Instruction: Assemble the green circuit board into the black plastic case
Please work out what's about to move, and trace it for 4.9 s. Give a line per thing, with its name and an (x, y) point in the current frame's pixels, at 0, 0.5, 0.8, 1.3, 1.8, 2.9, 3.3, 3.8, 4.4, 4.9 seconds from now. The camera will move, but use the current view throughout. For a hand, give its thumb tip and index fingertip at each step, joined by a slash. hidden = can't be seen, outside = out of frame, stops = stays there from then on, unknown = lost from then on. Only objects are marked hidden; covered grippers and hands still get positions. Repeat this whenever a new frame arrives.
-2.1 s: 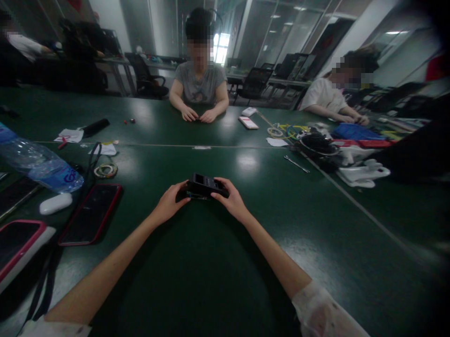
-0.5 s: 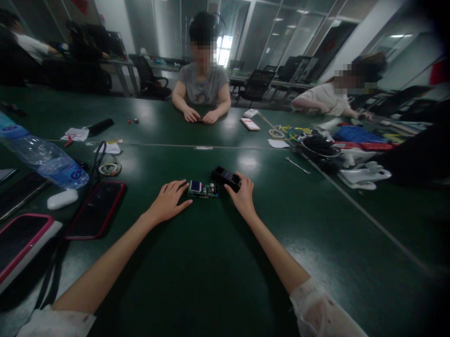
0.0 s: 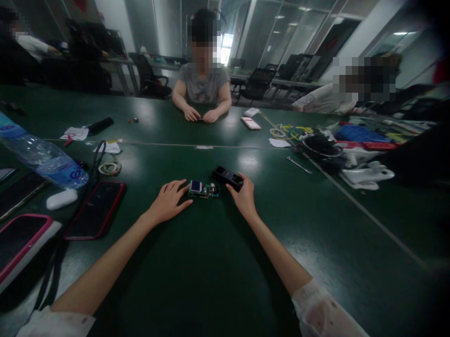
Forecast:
black plastic case: (228, 178) (227, 173) (212, 179) (209, 187) stops
left hand: (191, 202)/(191, 187) (191, 201)/(191, 187) (191, 201)/(192, 186) (192, 201)/(189, 181) (192, 201)/(189, 182) (192, 201)/(191, 184) (192, 201)/(191, 185) (192, 201)/(190, 185) (192, 201)/(191, 185) (193, 201)/(191, 177)
right hand: (229, 184)/(238, 173) (229, 182)/(237, 172) (217, 189)/(222, 174) (214, 195)/(218, 179) (212, 199)/(213, 183) stops

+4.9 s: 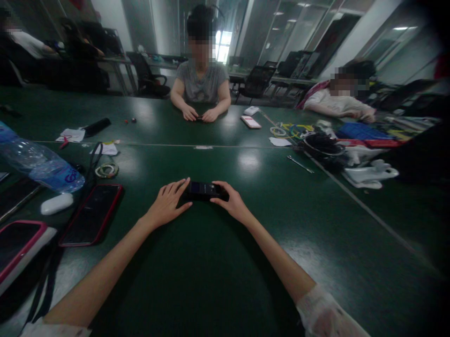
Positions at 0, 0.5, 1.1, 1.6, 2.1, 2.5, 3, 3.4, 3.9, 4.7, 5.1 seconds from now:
black plastic case: (207, 191) (208, 190) (208, 190) (208, 190) (216, 179) (225, 178) (225, 180) (225, 180) (224, 180) (215, 180) (209, 184)
right hand: (213, 200)/(213, 183) (213, 200)/(214, 183) (213, 200)/(213, 183) (213, 200)/(214, 184) (222, 190)/(228, 176) (227, 186)/(236, 177) (226, 187)/(238, 173) (226, 187)/(235, 175) (226, 188)/(235, 177) (221, 191)/(230, 175) (216, 196)/(224, 180)

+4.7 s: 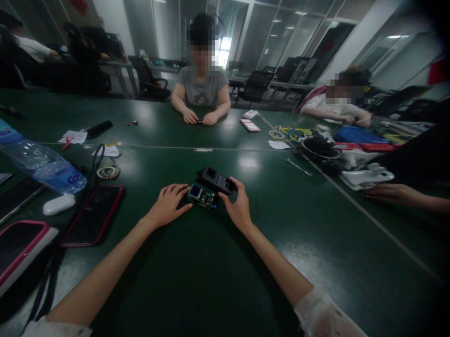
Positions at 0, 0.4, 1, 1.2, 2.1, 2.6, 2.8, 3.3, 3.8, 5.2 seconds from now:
black plastic case: (215, 182) (209, 186) (208, 195) (206, 193) (203, 189) (203, 189) (203, 187) (203, 187) (203, 187) (202, 192)
right hand: (221, 193)/(230, 177) (216, 197)/(224, 182) (214, 205)/(218, 189) (212, 202)/(215, 187) (208, 198)/(211, 184) (208, 198)/(211, 183) (208, 198)/(211, 183) (209, 196)/(210, 179) (209, 194)/(206, 187) (209, 201)/(211, 186)

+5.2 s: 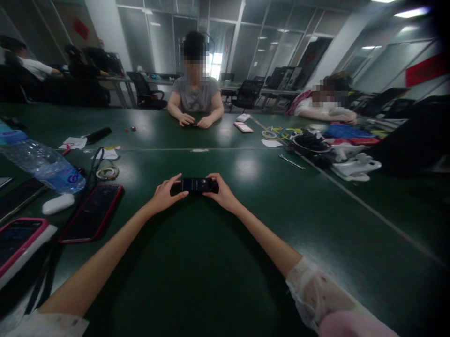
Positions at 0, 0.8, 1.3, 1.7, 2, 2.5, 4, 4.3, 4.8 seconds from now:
left hand: (187, 193)/(181, 175) (186, 193)/(185, 178) (186, 192)/(185, 177) (185, 190)/(184, 176) (184, 189)/(183, 177) (181, 187)/(183, 177) stops

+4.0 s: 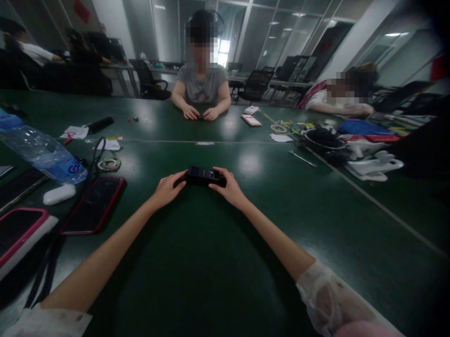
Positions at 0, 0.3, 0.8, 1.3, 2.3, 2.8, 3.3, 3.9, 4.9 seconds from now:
black plastic case: (206, 177) (206, 177) (206, 176) (206, 177) (222, 166) (220, 170) (220, 170) (219, 170) (205, 172)
right hand: (212, 186)/(213, 169) (211, 186)/(214, 168) (211, 186)/(215, 167) (211, 186)/(215, 168) (224, 176)/(234, 167) (223, 178)/(231, 166) (223, 177)/(232, 165) (224, 177)/(231, 167) (212, 182)/(216, 166)

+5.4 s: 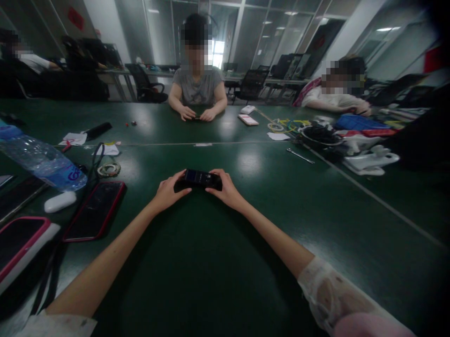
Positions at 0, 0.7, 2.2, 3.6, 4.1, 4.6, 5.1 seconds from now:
black plastic case: (202, 180) (201, 183) (204, 180) (220, 170) (218, 171) (219, 170) (204, 173)
left hand: (189, 189)/(186, 169) (190, 188)/(188, 170) (186, 180)/(184, 175) (186, 186)/(186, 175) stops
right hand: (209, 189)/(210, 174) (207, 192)/(208, 176) (208, 189)/(209, 172) (221, 177)/(229, 168) (221, 178)/(228, 166) (222, 176)/(229, 166) (212, 182)/(216, 165)

